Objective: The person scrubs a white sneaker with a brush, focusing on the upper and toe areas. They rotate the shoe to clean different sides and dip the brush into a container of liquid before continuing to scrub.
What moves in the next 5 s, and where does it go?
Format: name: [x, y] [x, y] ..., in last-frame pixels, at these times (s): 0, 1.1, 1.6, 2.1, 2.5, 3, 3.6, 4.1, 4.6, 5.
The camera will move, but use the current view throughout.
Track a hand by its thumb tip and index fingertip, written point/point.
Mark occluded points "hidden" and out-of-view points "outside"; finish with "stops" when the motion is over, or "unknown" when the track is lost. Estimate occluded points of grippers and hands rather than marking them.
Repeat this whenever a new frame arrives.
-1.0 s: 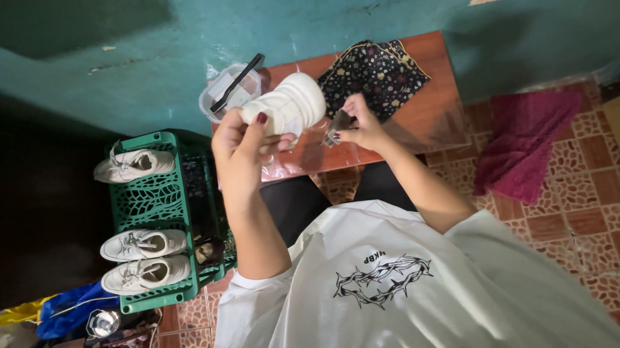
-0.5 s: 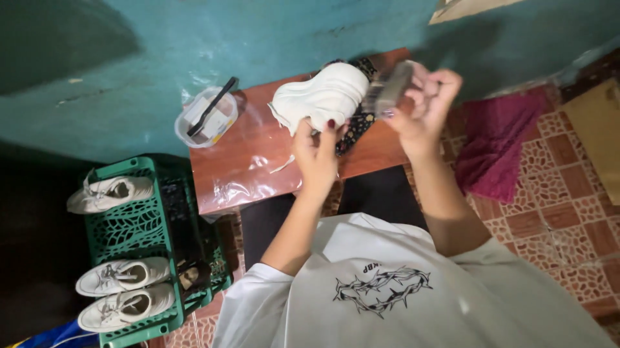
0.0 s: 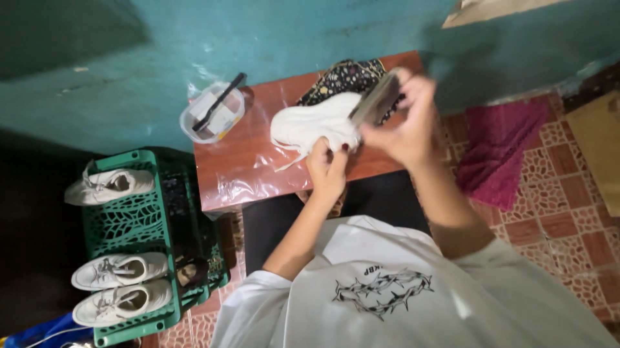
white lace-up sneaker: [318, 124] [326, 109] [349, 121] [349, 126] [347, 119] [341, 116] [333, 116] [336, 118] stops
brown scrubbing brush: [376, 101] [378, 92] [410, 103] [412, 104] [400, 117] [396, 119] [394, 105] [396, 92] [395, 88] [417, 92]
left hand: [341, 146]/[340, 154] [333, 130]/[298, 108] [374, 147]/[365, 135] [371, 151]/[371, 138] [373, 145]/[367, 138] [360, 139]/[352, 132] [342, 138]/[330, 130] [352, 138]/[343, 134] [349, 141]/[342, 135] [347, 143]/[340, 134]
right hand: [362, 128]/[404, 91] [356, 117]/[412, 92] [385, 134]/[442, 93] [400, 125]/[446, 80] [377, 147]/[430, 106] [367, 149]/[425, 117] [377, 120]/[424, 116] [394, 111]/[430, 86] [389, 109]/[428, 82] [422, 95]/[459, 81]

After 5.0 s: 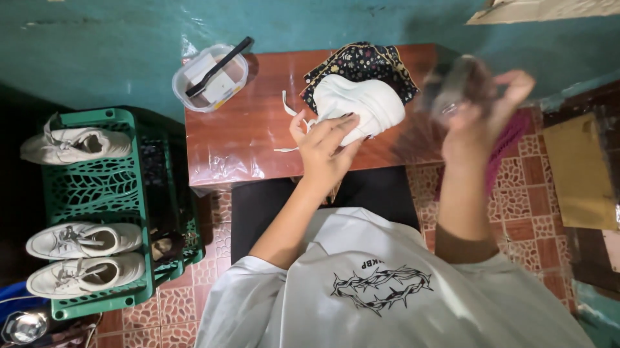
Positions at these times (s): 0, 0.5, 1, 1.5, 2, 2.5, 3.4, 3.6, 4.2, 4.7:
white lace-up sneaker: [357, 106] [363, 114] [372, 115] [360, 126] [342, 140] [339, 144] [334, 134] [335, 134] [339, 131] [339, 131]
brown scrubbing brush: [453, 89] [458, 76] [452, 95] [361, 79] [206, 90] [202, 93] [212, 75] [219, 72] [232, 63] [235, 61]
left hand: [362, 132]/[359, 123] [371, 145]/[374, 135] [381, 152]/[400, 151] [362, 157]/[375, 159] [347, 163]/[355, 162] [343, 158]/[356, 157] [341, 157]/[349, 158] stops
right hand: [461, 93]/[499, 83] [436, 88]/[514, 52] [433, 106]/[485, 72] [373, 82]/[389, 30] [189, 90]/[207, 47] [194, 94]/[206, 55] [192, 75]/[212, 36] [200, 72]/[218, 34] [216, 52]/[240, 33] [228, 49]/[248, 38]

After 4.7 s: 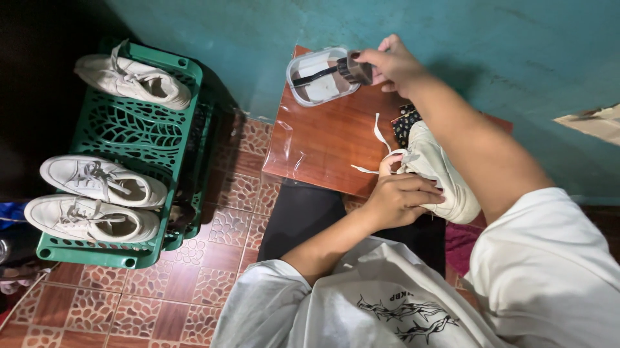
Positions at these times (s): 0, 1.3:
white lace-up sneaker: [438, 173] [483, 171]
brown scrubbing brush: [356, 69] [529, 177]
left hand: [427, 196]/[442, 201] [481, 172]/[502, 164]
right hand: [357, 55]/[378, 53] [523, 225]/[555, 152]

